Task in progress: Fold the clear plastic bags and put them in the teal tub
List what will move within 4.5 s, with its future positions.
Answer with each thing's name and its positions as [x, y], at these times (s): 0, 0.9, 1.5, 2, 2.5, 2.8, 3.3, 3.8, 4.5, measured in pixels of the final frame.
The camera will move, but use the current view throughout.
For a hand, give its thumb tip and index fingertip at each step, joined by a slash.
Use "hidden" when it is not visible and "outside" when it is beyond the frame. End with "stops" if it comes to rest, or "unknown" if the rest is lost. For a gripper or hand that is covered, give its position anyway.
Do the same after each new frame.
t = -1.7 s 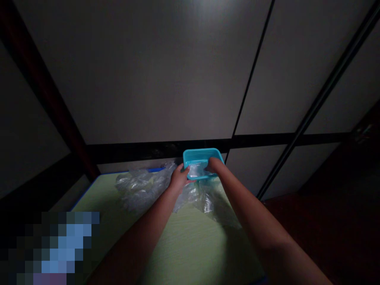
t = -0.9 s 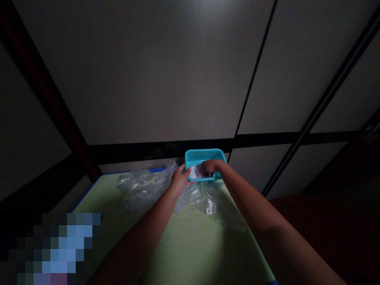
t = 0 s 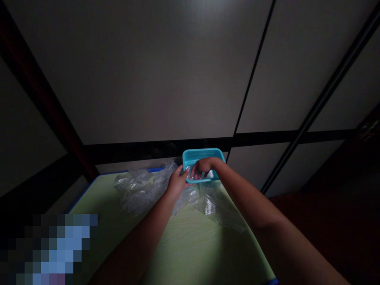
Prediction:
right hand: [198, 175]/[192, 179] [194, 173]/[189, 175] [200, 172]/[203, 166] [201, 176]/[203, 167] unknown

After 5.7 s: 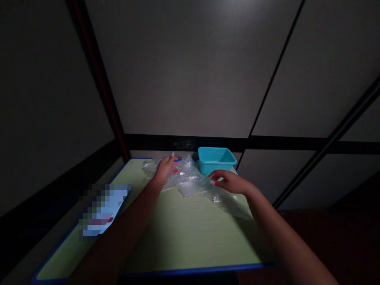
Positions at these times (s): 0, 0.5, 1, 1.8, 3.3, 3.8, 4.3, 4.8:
clear plastic glove-shaped bag: [191, 184] [181, 182] [178, 179] [166, 186] [163, 201] [158, 195] [162, 193] [159, 196]
left hand: [174, 154]/[178, 158] [164, 176]/[167, 182] [161, 178]/[166, 180] [158, 179]/[164, 180] [169, 187]/[168, 190] [152, 177]/[155, 181] [150, 171]/[155, 179] [149, 173]/[161, 177]
right hand: [212, 183]/[208, 179] [186, 183]/[188, 176] [193, 162]/[193, 167] [178, 177]/[179, 175] [169, 185]/[175, 185] [179, 192]/[185, 189] [184, 168]/[185, 173] [183, 176]/[186, 171]

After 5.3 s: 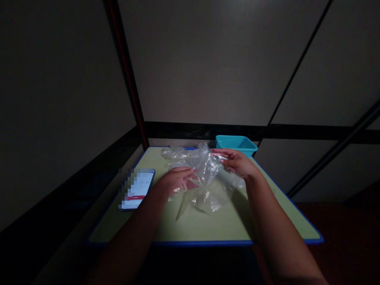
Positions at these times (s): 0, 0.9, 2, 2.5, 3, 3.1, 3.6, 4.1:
clear plastic glove-shaped bag: [202, 182] [203, 181] [203, 177] [199, 186] [196, 195] [195, 197] [198, 209] [203, 213]
left hand: [195, 168]/[195, 171] [189, 160]/[189, 172] [193, 165]/[192, 168] [181, 155]/[178, 161] [202, 173]/[201, 174] [200, 172]/[200, 178] [204, 179]/[201, 185] [208, 191]/[211, 187]
right hand: [219, 162]/[212, 151] [220, 163]/[213, 147] [221, 161]/[214, 146] [216, 169]/[208, 156] [212, 178]/[201, 158] [213, 178]/[203, 159] [224, 203]/[215, 184] [238, 196]/[239, 183]

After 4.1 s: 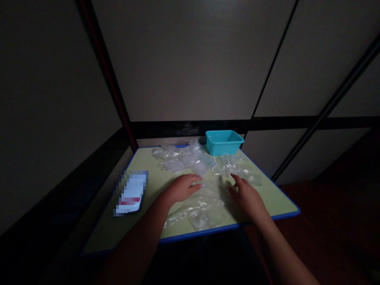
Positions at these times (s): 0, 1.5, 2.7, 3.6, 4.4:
clear plastic glove-shaped bag: [199, 206] [194, 202] [197, 203] [189, 206] [190, 200]
left hand: [202, 185]/[204, 181] [191, 176]/[188, 167] [207, 229]/[203, 212] [183, 212]/[178, 213] [222, 205]/[207, 187]
right hand: [229, 186]/[230, 174] [205, 195]/[203, 180] unknown

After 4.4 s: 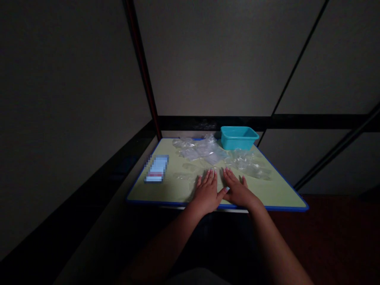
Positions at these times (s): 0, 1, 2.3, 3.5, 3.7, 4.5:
left hand: [226, 188]/[216, 173] [173, 175]/[182, 179] [197, 181]/[193, 186] [200, 192]/[196, 183] [230, 198]/[220, 182] [222, 186]/[213, 173]

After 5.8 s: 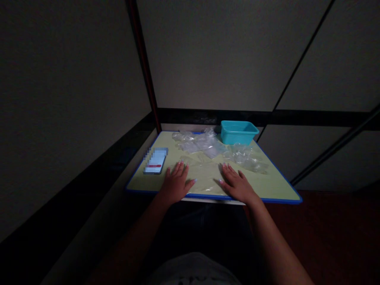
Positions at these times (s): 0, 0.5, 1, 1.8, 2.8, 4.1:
clear plastic glove-shaped bag: [204, 176] [197, 170] [202, 178] [204, 175] [205, 174] [198, 171]
left hand: [193, 181]/[189, 167] [232, 180]/[229, 166] [214, 170]/[214, 160] [204, 161]/[204, 152] [201, 173]/[199, 162] [235, 183]/[224, 169]
right hand: [219, 181]/[220, 165] [217, 190]/[221, 166] [216, 192]/[220, 167] [216, 192]/[222, 165] [216, 192]/[222, 165] [221, 188]/[221, 168]

